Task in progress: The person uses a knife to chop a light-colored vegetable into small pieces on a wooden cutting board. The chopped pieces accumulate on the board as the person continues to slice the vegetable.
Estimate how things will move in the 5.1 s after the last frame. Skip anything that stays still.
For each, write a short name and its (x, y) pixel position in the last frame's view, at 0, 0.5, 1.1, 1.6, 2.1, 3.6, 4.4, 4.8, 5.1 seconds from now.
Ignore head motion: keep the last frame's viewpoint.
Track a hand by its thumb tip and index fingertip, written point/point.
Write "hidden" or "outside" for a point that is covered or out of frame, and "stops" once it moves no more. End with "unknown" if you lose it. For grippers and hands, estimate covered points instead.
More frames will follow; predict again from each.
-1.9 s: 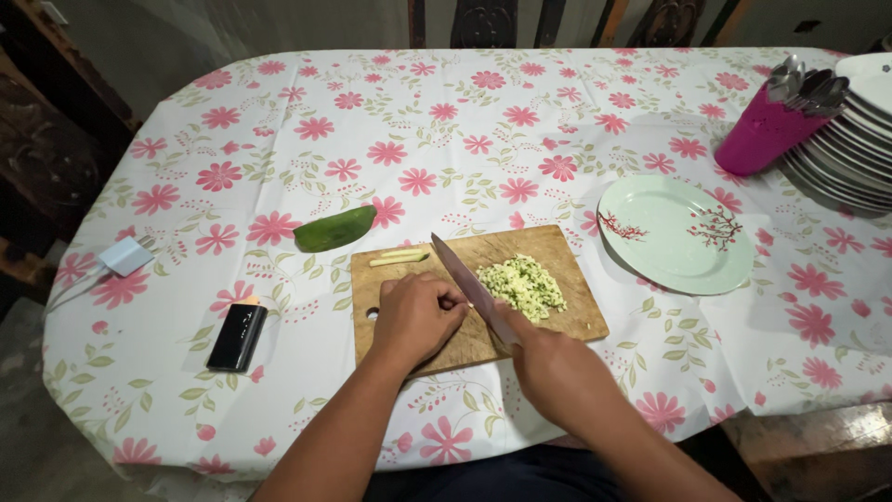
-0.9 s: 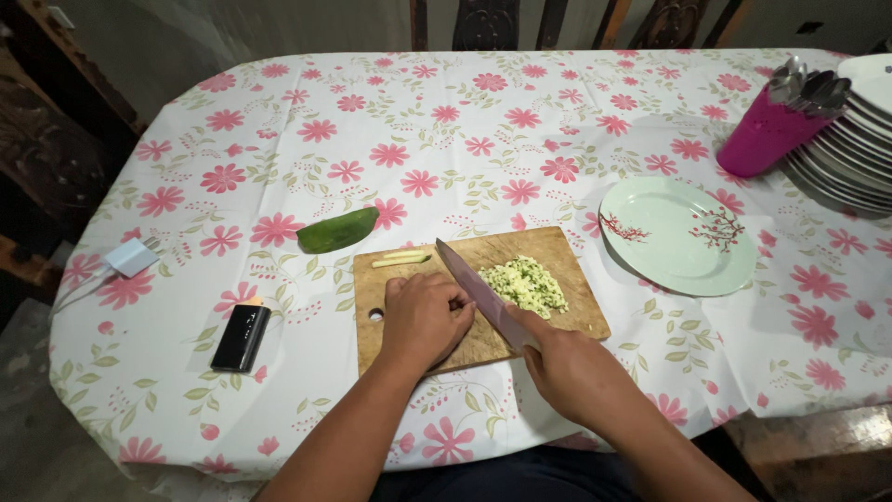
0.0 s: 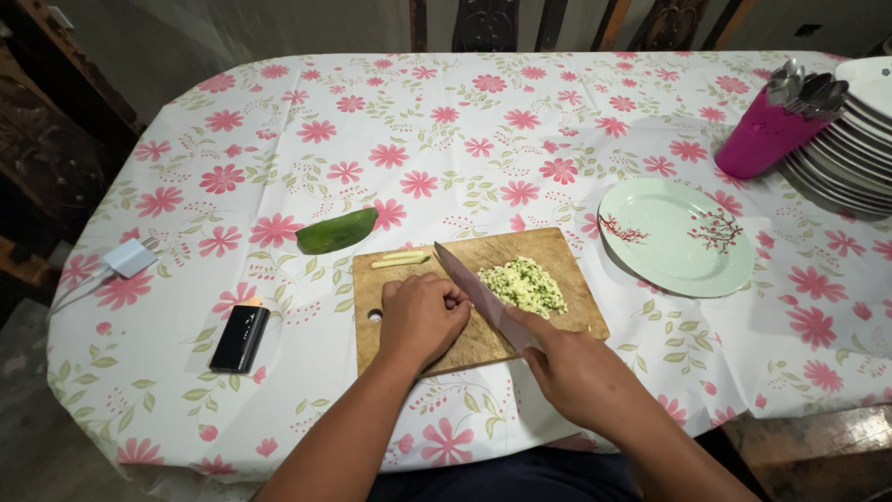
large kitchen knife: (484, 300) (475, 291) (478, 302) (489, 296) (490, 293) (491, 294) (491, 294) (491, 296) (512, 267)
thin pale vegetable strip with green edge: (401, 261) (401, 261) (415, 258) (412, 275) (419, 278) (408, 280) (407, 259) stops
left hand: (469, 304)/(458, 307) (469, 303)/(457, 305) (408, 277)/(408, 260) (409, 280)/(408, 270) (405, 271)/(407, 244) (400, 289)/(400, 278) (393, 268)/(395, 259) (401, 278)/(397, 277) (402, 281)/(399, 280)
right hand: (526, 353)/(511, 303) (510, 347)/(502, 296) (515, 357)/(502, 304) (522, 349)/(513, 299) (522, 345)/(514, 299) (522, 345)/(514, 299) (523, 345)/(515, 300) (524, 346)/(517, 302) (541, 324)/(542, 280)

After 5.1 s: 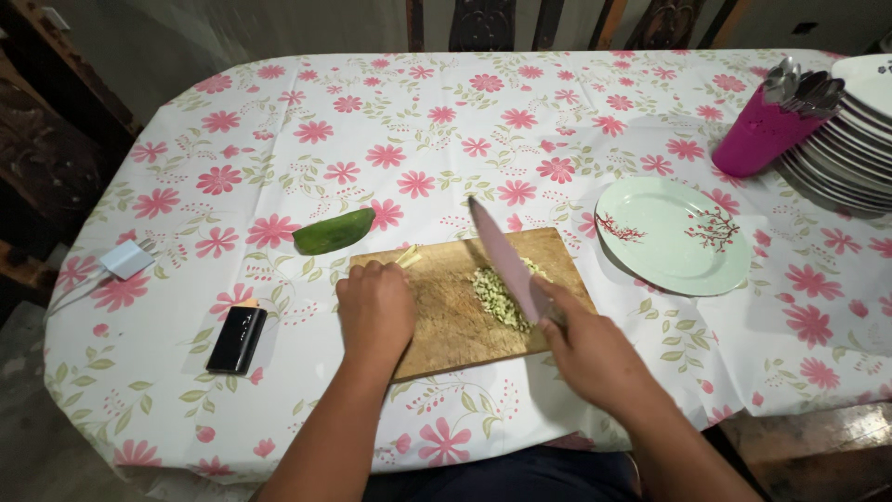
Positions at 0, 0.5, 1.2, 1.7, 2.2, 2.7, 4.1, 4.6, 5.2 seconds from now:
large kitchen knife: (511, 268) (586, 265) (597, 263) (597, 275) (511, 340) (520, 316) (516, 259) (495, 285) (485, 279)
thin pale vegetable strip with green edge: (408, 261) (406, 265) (406, 265) (406, 265) (412, 259) (414, 266) hidden (428, 311) (428, 311)
left hand: (402, 282)/(399, 281) (494, 307)/(485, 264) (565, 328)/(574, 307) (573, 346)/(563, 303) (405, 267)/(401, 252) (404, 276)/(398, 269) (450, 293)/(445, 265) (532, 343)/(524, 288) (548, 363)/(554, 310)
right hand: (540, 324)/(542, 281) (603, 309)/(609, 274) (622, 312)/(622, 277) (622, 326)/(623, 292) (560, 383)/(548, 343) (565, 361)/(555, 320) (550, 309)/(548, 274) (549, 331)/(559, 301) (548, 329)/(566, 287)

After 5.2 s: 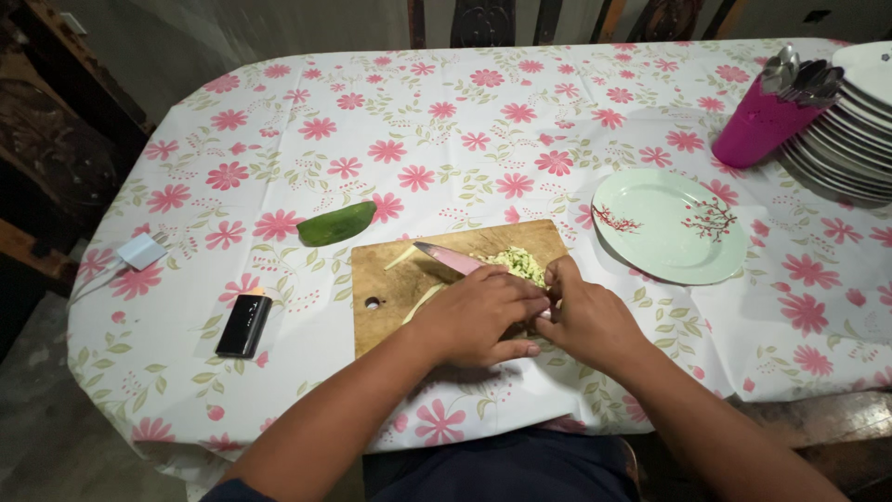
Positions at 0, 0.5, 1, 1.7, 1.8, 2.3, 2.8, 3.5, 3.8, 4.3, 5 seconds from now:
large kitchen knife: (477, 271) (530, 287) (506, 326) (513, 285) (513, 277) (497, 298) (483, 317) (472, 300) (488, 301) stops
thin pale vegetable strip with green edge: (421, 300) (421, 300) (421, 300) (435, 294) (439, 292) (436, 304) (440, 309) (442, 306) stops
left hand: (536, 352)/(543, 300) (502, 277)/(517, 255) (402, 258)/(400, 246) (433, 299)/(429, 288) (438, 298)/(435, 287) (447, 310)/(441, 307) (453, 305)/(447, 303) (453, 306)/(446, 304) (461, 306)/(453, 304) stops
right hand: (538, 320)/(556, 278) (553, 313)/(553, 277) (561, 350)/(545, 330) (550, 322)/(546, 299) (548, 319)/(548, 300) (537, 339)/(537, 315) (521, 368)/(495, 303) (508, 338)/(485, 286) (524, 349)/(501, 288) (521, 352)/(495, 293) (525, 344)/(499, 291)

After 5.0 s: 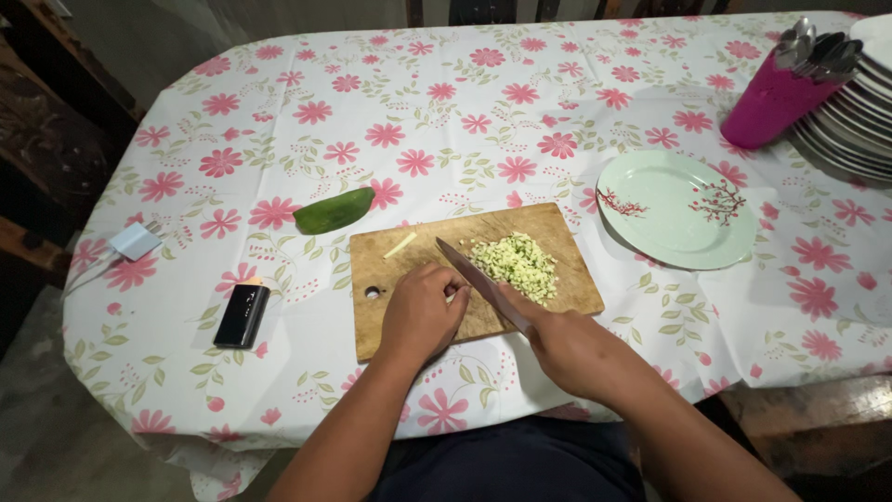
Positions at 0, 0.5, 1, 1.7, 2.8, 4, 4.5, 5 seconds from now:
large kitchen knife: (489, 291) (489, 291) (465, 272) (483, 286) (492, 288) (477, 280) (482, 284) (465, 269)
right hand: (532, 332)/(505, 278) (530, 337)/(501, 277) (517, 323)/(486, 266) (520, 335)/(494, 273) (529, 333)/(503, 274) (516, 320)/(492, 267) (517, 333)/(493, 271) (511, 320)/(482, 262)

